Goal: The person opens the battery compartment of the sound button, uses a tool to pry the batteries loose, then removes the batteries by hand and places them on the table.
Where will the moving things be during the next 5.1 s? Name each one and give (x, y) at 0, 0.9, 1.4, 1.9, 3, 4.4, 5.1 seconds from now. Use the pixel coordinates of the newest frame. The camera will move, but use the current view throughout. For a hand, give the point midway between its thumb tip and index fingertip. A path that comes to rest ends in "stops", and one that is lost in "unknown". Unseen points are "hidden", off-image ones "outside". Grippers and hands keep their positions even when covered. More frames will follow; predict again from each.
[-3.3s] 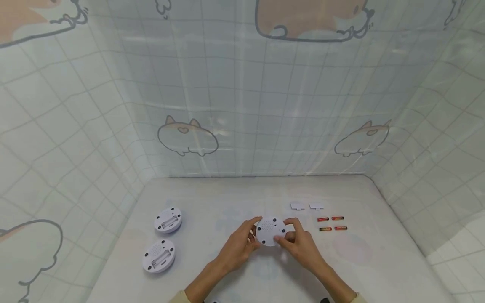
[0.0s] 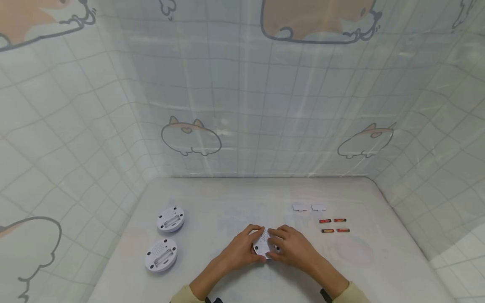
white battery cover: (264, 249) (265, 247) (265, 246) (266, 247) (270, 248) (282, 206) (284, 206)
right hand: (261, 252) (261, 251) (262, 251) (263, 253) (266, 252) (278, 210) (286, 209)

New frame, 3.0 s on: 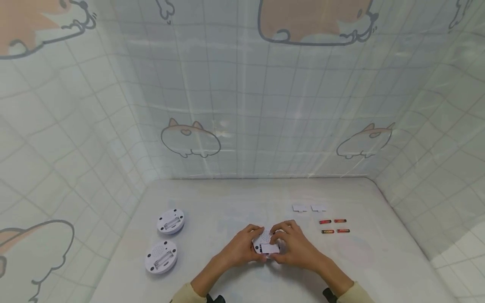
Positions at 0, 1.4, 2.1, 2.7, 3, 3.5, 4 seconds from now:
white battery cover: (270, 248) (282, 207) stops
yellow-handled screwdriver: (304, 247) (304, 247) (304, 247) (299, 244) (298, 246) (301, 230) (300, 234)
right hand: (266, 253) (278, 211) (286, 210) (297, 252) (298, 252) (300, 238) (296, 236)

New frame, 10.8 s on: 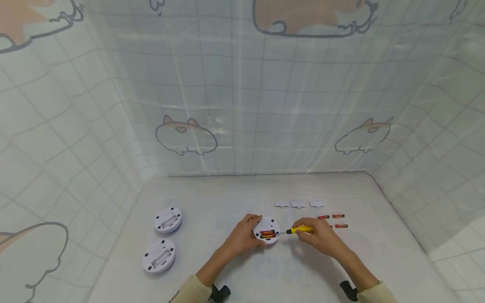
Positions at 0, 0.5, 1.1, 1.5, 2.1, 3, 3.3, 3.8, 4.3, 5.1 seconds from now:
yellow-handled screwdriver: (297, 230) (298, 230) (297, 232) (295, 231) (296, 230) (294, 230) (295, 230) (294, 232) (291, 235) (290, 240)
right hand: (289, 234) (290, 232) (288, 235) (287, 235) (287, 234) (286, 232) (287, 233) (286, 233) (280, 239) (283, 243)

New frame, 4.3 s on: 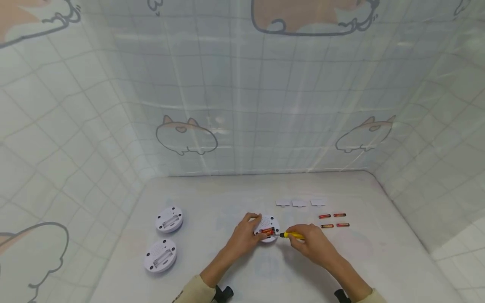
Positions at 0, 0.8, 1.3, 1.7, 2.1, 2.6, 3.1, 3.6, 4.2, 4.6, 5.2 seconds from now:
yellow-handled screwdriver: (292, 235) (292, 239) (305, 232) (306, 238) (305, 240) (305, 240) (304, 240) hidden hidden hidden hidden
right hand: (282, 238) (284, 243) (300, 237) (304, 245) (305, 248) (306, 249) (305, 247) (275, 233) (266, 235) stops

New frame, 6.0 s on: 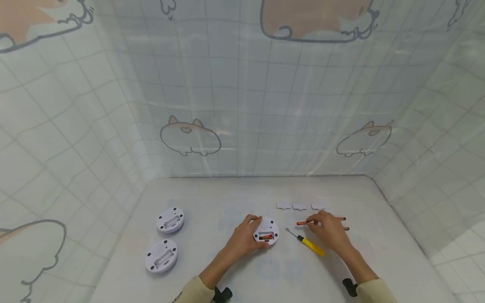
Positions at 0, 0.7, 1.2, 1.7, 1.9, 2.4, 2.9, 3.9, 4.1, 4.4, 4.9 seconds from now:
red-orange battery: (267, 237) (267, 237) (267, 237) (267, 237) (266, 238) (266, 237) (266, 238) (312, 229) stops
right hand: (302, 227) (308, 224) (308, 222) (275, 230) (265, 237) (259, 241) (262, 241) (308, 233) stops

